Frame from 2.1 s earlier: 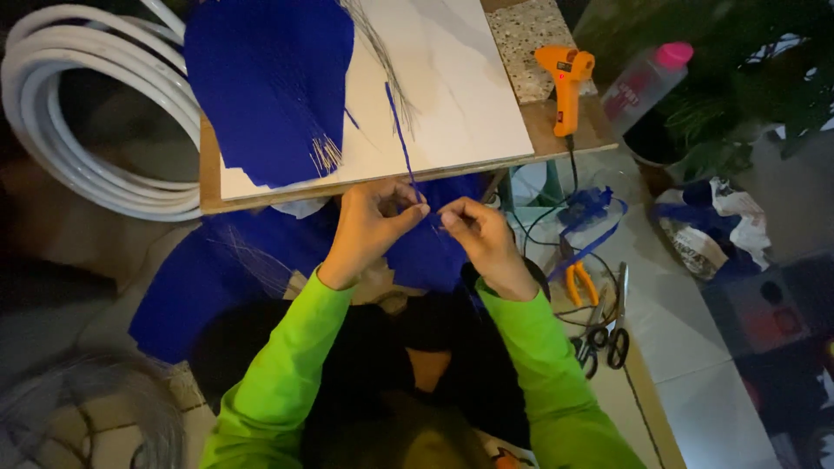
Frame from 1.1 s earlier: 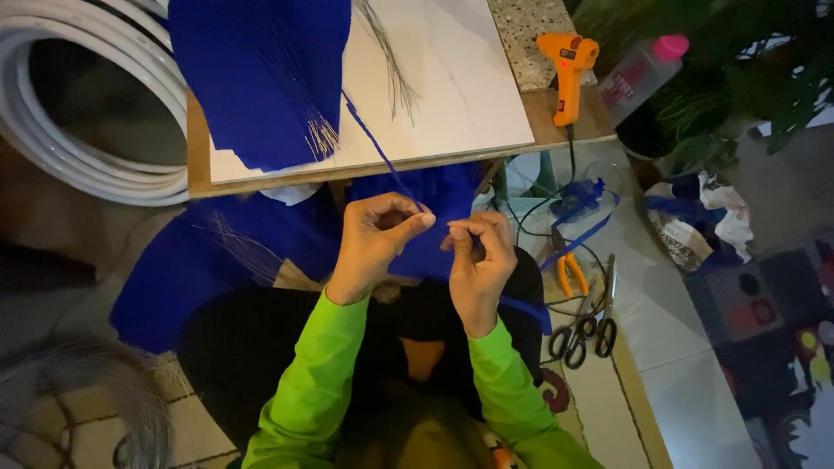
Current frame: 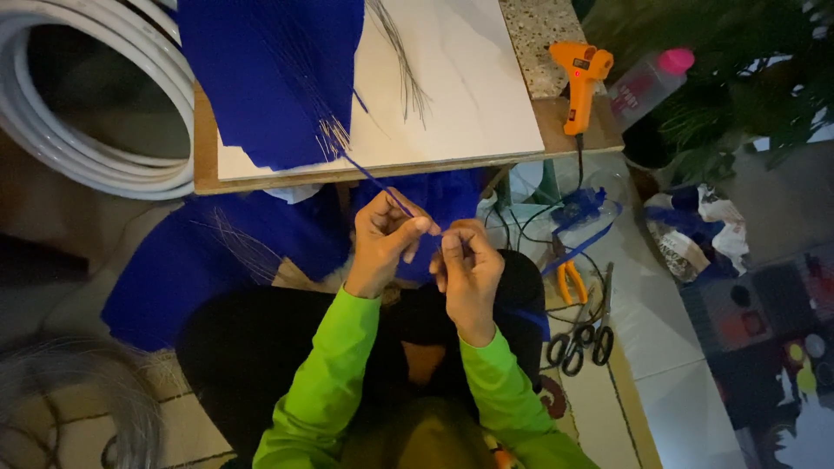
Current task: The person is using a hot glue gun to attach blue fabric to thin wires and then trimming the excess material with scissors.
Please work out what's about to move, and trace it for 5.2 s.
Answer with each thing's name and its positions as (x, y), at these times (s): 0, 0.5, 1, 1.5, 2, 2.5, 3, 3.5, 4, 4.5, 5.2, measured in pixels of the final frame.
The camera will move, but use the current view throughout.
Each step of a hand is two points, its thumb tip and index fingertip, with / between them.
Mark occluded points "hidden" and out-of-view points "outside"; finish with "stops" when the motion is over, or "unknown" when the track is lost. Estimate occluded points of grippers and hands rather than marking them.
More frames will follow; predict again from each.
thin wire wrapped in blue: (386, 190) (387, 186) (394, 172) (391, 186) (394, 190) (413, 182) (419, 188) (394, 190) (403, 199) (403, 189) (384, 206)
left hand: (424, 219)/(415, 220) (420, 224)/(423, 217) (425, 225)/(420, 217) (420, 220)/(412, 224) (425, 231)/(422, 225) (432, 230)/(430, 223) (428, 233)/(427, 221) (417, 233)/(421, 240) stops
right hand: (452, 228)/(443, 243) (448, 230)/(442, 244) (441, 236)/(435, 240) (444, 237)/(432, 250) (445, 237)/(439, 254) (444, 242)/(434, 256) (455, 240)/(447, 256) (439, 244)/(435, 258) (434, 256)/(432, 267) (443, 245)/(439, 252) (451, 247)/(444, 263)

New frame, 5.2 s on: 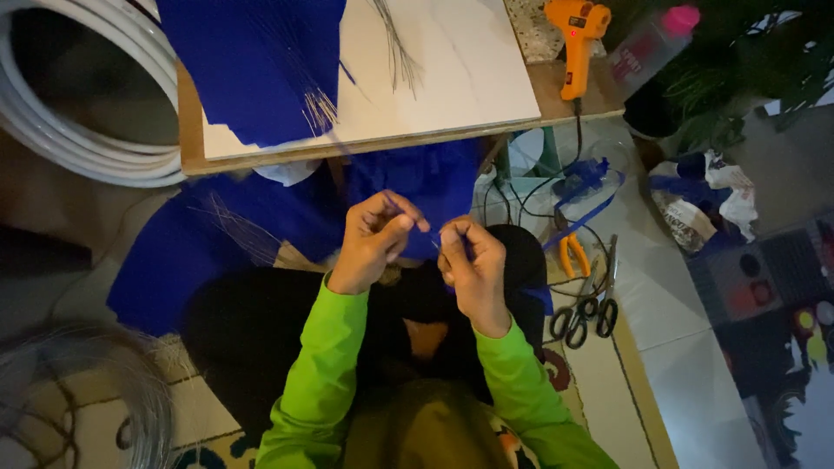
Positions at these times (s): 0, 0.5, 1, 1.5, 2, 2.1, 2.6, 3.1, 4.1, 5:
thin wire wrapped in blue: (378, 186) (368, 196) (368, 190) (375, 200) (389, 171) (388, 173) (384, 181) (392, 173) (416, 180) (440, 189)
long narrow blue fabric strip: (526, 290) (526, 293) (519, 296) (521, 297) (520, 298) (520, 299) (513, 303) (517, 299) (516, 296) (471, 280)
left hand: (411, 213)/(414, 218) (414, 230)/(413, 230) (419, 217)/(403, 227) (418, 239)/(417, 233) (424, 225)/(414, 226) (422, 223)/(412, 224) (425, 223)/(417, 226) (424, 223)/(420, 234) (427, 236)/(428, 237) (439, 244)/(437, 244)
right hand: (448, 227)/(441, 243) (441, 233)/(435, 248) (432, 238)/(426, 244) (439, 242)/(437, 257) (434, 235)/(430, 252) (430, 237)/(428, 244) (435, 240)/(438, 243) (442, 233)/(438, 245) (433, 241)/(432, 250) (493, 188)/(486, 165)

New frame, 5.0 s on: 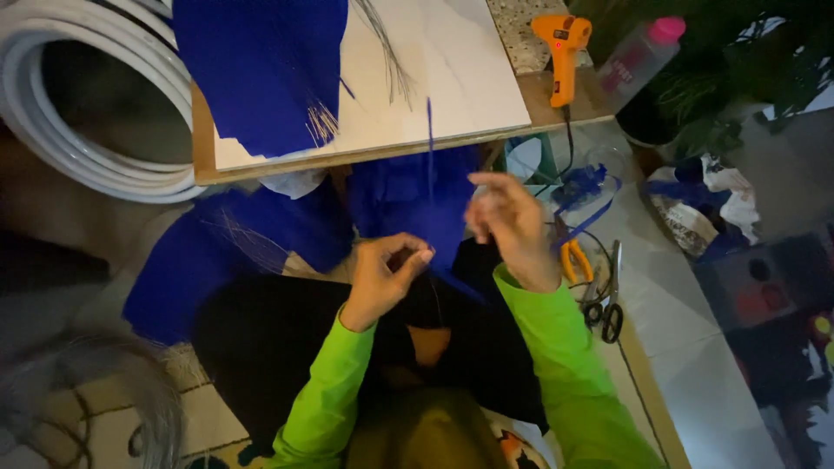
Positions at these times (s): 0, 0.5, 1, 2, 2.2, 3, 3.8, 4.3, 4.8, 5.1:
thin wire wrapped in blue: (431, 202) (442, 211) (427, 202) (380, 133) (387, 141) (385, 154) (394, 159) (397, 156) (377, 161) (371, 161)
long narrow blue fabric strip: (464, 289) (461, 293) (461, 289) (443, 247) (438, 249) (502, 273) (518, 274) (515, 278) (499, 263) (490, 255)
orange hot glue gun: (563, 47) (563, 47) (563, 47) (563, 47) (563, 47) (563, 47) (563, 47) (563, 47) (563, 47) (580, 34)
left hand: (433, 255)/(431, 255) (434, 260)/(434, 262) (430, 248)/(431, 247) (400, 166)/(392, 172) (412, 184)/(408, 184) (410, 187)/(407, 193) (403, 190)/(402, 198) (405, 199)/(409, 196) (397, 196)/(392, 201) (389, 184)/(384, 191)
right hand: (480, 199)/(473, 178) (439, 220)/(440, 165) (446, 207)/(456, 141) (467, 189)/(447, 172) (403, 193)/(398, 178) (417, 200)/(417, 200) (421, 211)/(417, 212) (416, 219)/(418, 218) (426, 206)/(427, 196) (566, 70)/(618, 51)

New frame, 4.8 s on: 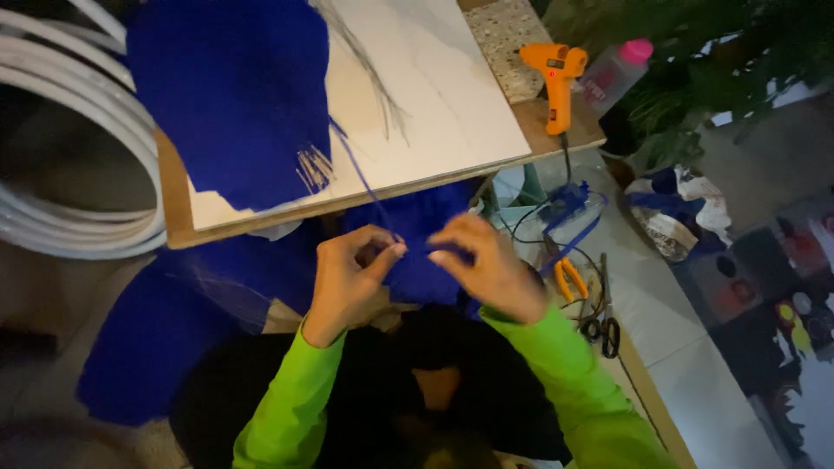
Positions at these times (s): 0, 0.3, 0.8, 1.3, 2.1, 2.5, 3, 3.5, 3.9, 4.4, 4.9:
thin wire wrapped in blue: (378, 208) (371, 209) (358, 209) (358, 210) (367, 211) stops
long narrow blue fabric strip: (515, 310) (504, 301) (489, 301) hidden hidden hidden hidden hidden hidden hidden (497, 303)
orange hot glue gun: (555, 74) (563, 71) (548, 170) (479, 271) (478, 275) (483, 277) (481, 277) (482, 279) (482, 280) (524, 260) (688, 39)
left hand: (402, 245)/(396, 250) (391, 232)/(387, 240) (375, 218)/(368, 227) (376, 229)/(373, 226) (384, 226)/(380, 230) (386, 225)/(382, 231) (388, 232)/(384, 230) (386, 231)/(383, 228) (385, 230)/(382, 229) (388, 218)/(383, 224) (383, 228)/(376, 236)
right hand: (434, 255)/(434, 243) (551, 104)/(598, 85) (533, 173)/(547, 194) (471, 291)/(475, 277) (465, 287)/(488, 291) (474, 292)/(498, 290) (475, 293)/(490, 282) (477, 294)/(492, 281) (479, 296)/(493, 286) (537, 271)/(535, 278) (674, 50)/(683, 61)

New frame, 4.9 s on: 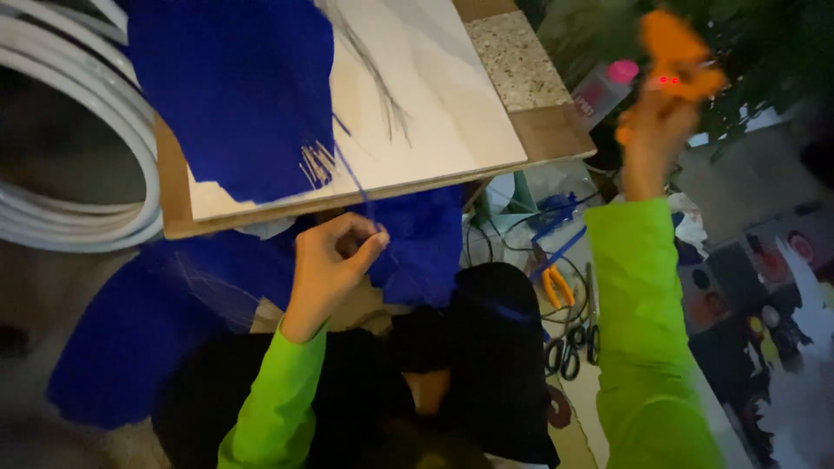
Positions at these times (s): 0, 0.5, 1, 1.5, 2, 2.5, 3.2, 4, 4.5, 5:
thin wire wrapped in blue: (370, 211) (377, 216) (385, 214) (375, 217) (377, 220) (373, 221) (378, 213) (386, 214) (373, 219) (386, 217)
long narrow blue fabric strip: (498, 310) (486, 301) (492, 308) (498, 314) (498, 314) (496, 315) (501, 322) (499, 321) (521, 328) (501, 322)
orange hot glue gun: (672, 65) (555, 88) (551, 96) stops
left hand: (387, 233)/(378, 241) (393, 238)/(386, 245) (403, 244)/(395, 246) (403, 239)/(394, 244) (405, 232)/(394, 231) (405, 238)/(389, 244) (409, 243)/(407, 238) (410, 235)/(398, 238) (411, 246)/(407, 243) (413, 239)/(401, 247)
right hand: (659, 74)/(666, 85) (549, 103)/(549, 117) (439, 239)/(412, 213) (423, 249)/(418, 251) (431, 249)/(423, 256) (427, 251)/(419, 258) (431, 248)/(425, 255) (431, 252)/(423, 263) (436, 252)/(429, 258) (430, 257)/(421, 264)

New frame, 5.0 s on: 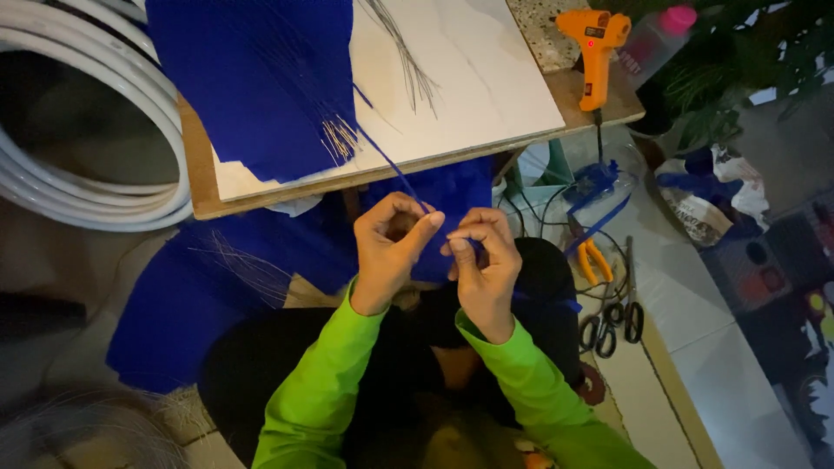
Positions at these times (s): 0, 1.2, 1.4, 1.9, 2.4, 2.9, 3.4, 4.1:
long narrow blue fabric strip: (532, 298) (546, 301) stops
left hand: (438, 210)/(425, 219) (437, 209)/(427, 222) (439, 211)/(424, 222) (433, 220)/(434, 225) (440, 212)/(437, 223) (429, 211)/(430, 228) (436, 207)/(437, 225) (441, 223)/(436, 234)
right hand: (455, 229)/(446, 237) (452, 233)/(445, 232) (450, 233)/(451, 233) (464, 237)/(454, 242) (457, 231)/(460, 228) (451, 236)/(453, 239) (452, 243)/(453, 249) (448, 239)/(446, 239)

